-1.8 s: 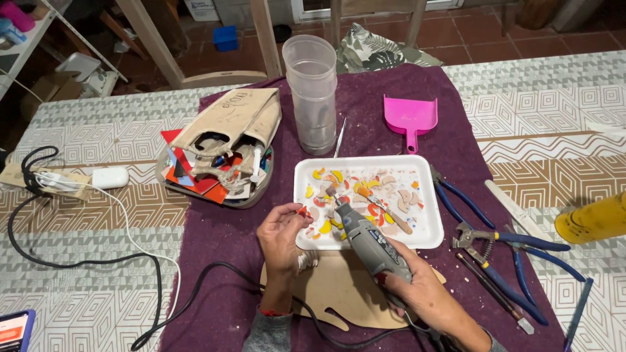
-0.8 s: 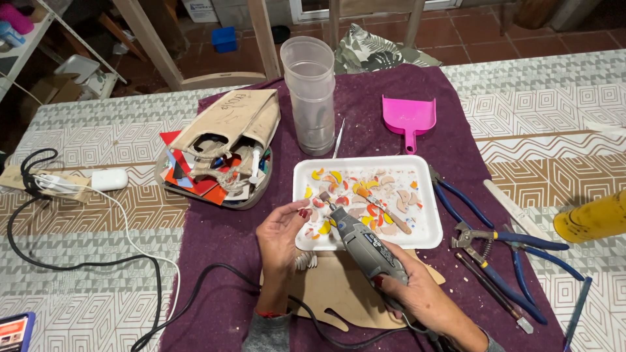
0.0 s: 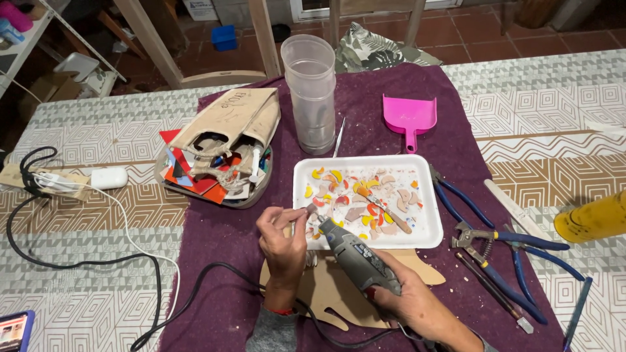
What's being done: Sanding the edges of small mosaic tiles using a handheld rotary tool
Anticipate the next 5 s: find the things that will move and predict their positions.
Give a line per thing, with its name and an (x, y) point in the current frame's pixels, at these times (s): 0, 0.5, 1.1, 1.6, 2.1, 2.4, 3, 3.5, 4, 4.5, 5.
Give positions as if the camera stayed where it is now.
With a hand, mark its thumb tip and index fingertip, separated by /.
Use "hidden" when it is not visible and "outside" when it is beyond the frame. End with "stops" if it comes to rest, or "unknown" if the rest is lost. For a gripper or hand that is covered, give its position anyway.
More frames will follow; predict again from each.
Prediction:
left hand: (305, 217)/(283, 212) (306, 219)/(286, 210) (308, 215)/(292, 204) (306, 214)/(304, 200) (309, 215)/(309, 214) (307, 215)/(309, 215) (305, 217)/(309, 215) (304, 213)/(306, 203) (306, 212)/(305, 209) (311, 212)/(308, 212) (311, 214)/(309, 211)
right hand: (367, 290)/(362, 250) (368, 287)/(363, 247) (373, 283)/(369, 244) (375, 282)/(368, 242) (376, 283)/(369, 243) (374, 285)/(370, 245) (371, 285)/(369, 244) (377, 277)/(375, 239) (374, 284)/(367, 244) stops

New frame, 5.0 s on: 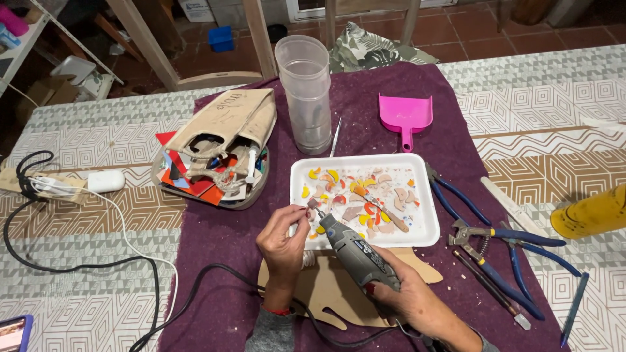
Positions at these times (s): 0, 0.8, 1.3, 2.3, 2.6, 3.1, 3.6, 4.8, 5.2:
left hand: (307, 214)/(305, 211) (306, 213)/(306, 211) (301, 214)/(298, 204) (301, 214)/(278, 215) (301, 215)/(278, 220) (303, 216)/(281, 219) (303, 215)/(281, 219) (301, 215)/(282, 221) (300, 214)/(282, 210)

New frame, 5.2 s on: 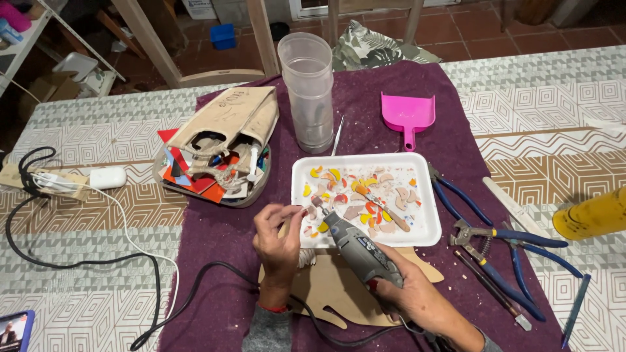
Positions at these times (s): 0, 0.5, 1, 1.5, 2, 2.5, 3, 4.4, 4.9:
left hand: (301, 212)/(283, 208) (308, 212)/(305, 208) (305, 213)/(305, 208) (305, 212)/(303, 208) (305, 211)/(303, 208) (308, 213)/(303, 210) (310, 214)/(306, 210) (305, 214)/(289, 215) (302, 214)/(289, 222)

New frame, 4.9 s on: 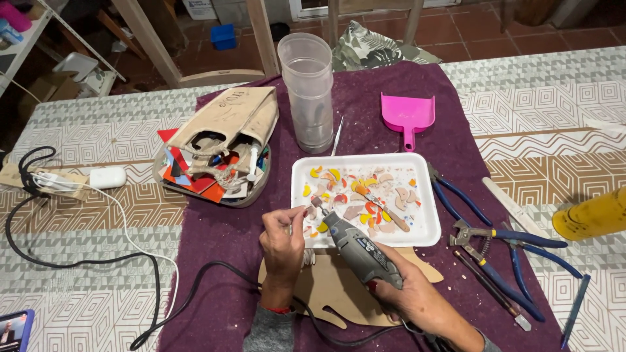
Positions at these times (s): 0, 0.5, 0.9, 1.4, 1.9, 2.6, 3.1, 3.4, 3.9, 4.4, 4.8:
gray rotary tool: (362, 252) (362, 252) (363, 251) (372, 248) (421, 221) (416, 218) (431, 208) (428, 210) (393, 237) (366, 255) (364, 255)
small curved red mosaic tile: hidden hidden hidden hidden hidden hidden hidden hidden (326, 201) (316, 208) (315, 209)
left hand: (302, 214)/(290, 222) (305, 213)/(295, 227) (305, 214)/(295, 227) (305, 212)/(301, 203) (308, 207)/(311, 200) (337, 196)/(337, 200) (363, 208)/(362, 208) (375, 206)/(371, 202) (323, 207)/(322, 195) (316, 211)/(314, 207) (314, 216)/(294, 214)
right hand: (369, 283)/(367, 241) (370, 285)/(368, 242) (371, 282)/(369, 241) (383, 273)/(375, 238) (433, 242)/(419, 221) (430, 238)/(417, 214) (444, 233)/(435, 203) (437, 232)/(431, 202) (406, 265)/(403, 220) (374, 284)/(368, 244) (375, 283)/(367, 245)

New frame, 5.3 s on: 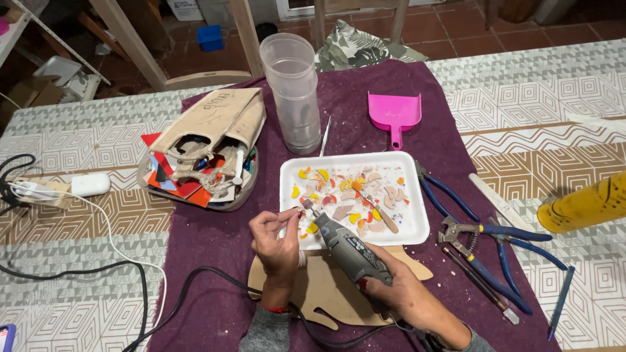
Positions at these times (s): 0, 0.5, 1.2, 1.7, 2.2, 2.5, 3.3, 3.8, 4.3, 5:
gray rotary tool: (352, 252) (353, 251) (352, 255) (353, 256) (352, 256) (353, 254) (354, 253) (353, 256) (352, 256) (365, 242)
left hand: (299, 216)/(279, 218) (297, 216)/(277, 217) (297, 216)/(278, 216) (298, 218)/(279, 216) (299, 217)/(279, 216) (296, 217)/(278, 215) (295, 216)/(276, 211) (296, 216)/(277, 212) (298, 216)/(277, 214) (294, 215)/(293, 204)
right hand: (362, 281)/(353, 244) (362, 281)/(355, 242) (363, 286)/(355, 245) (362, 285)/(353, 246) (361, 286)/(353, 248) (362, 283)/(355, 243) (365, 282)/(357, 242) (363, 286)/(355, 244) (361, 285)/(351, 247) (375, 268)/(370, 231)

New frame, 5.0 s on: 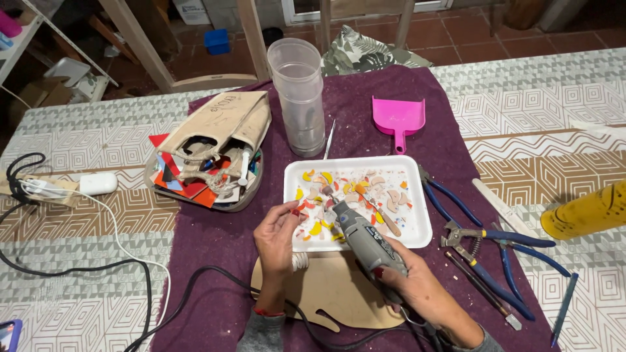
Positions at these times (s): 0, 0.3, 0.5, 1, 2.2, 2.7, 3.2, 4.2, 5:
gray rotary tool: (369, 243) (359, 250) (358, 251) (359, 250) (361, 252) (362, 250) (361, 250) (365, 244) (377, 218)
left hand: (299, 216)/(297, 204) (301, 215)/(298, 209) (306, 215)/(302, 210) (309, 218)/(308, 213) (304, 218)/(310, 214) (302, 218)/(307, 214) (303, 217)/(307, 214) (299, 218)/(303, 202) (293, 210)/(290, 205)
right hand: (378, 269)/(374, 233) (368, 277)/(362, 240) (367, 276)/(361, 240) (368, 278)/(360, 241) (369, 281)/(365, 241) (368, 280)/(362, 241) (367, 278)/(362, 242) (377, 272)/(364, 239) (396, 229)/(366, 240)

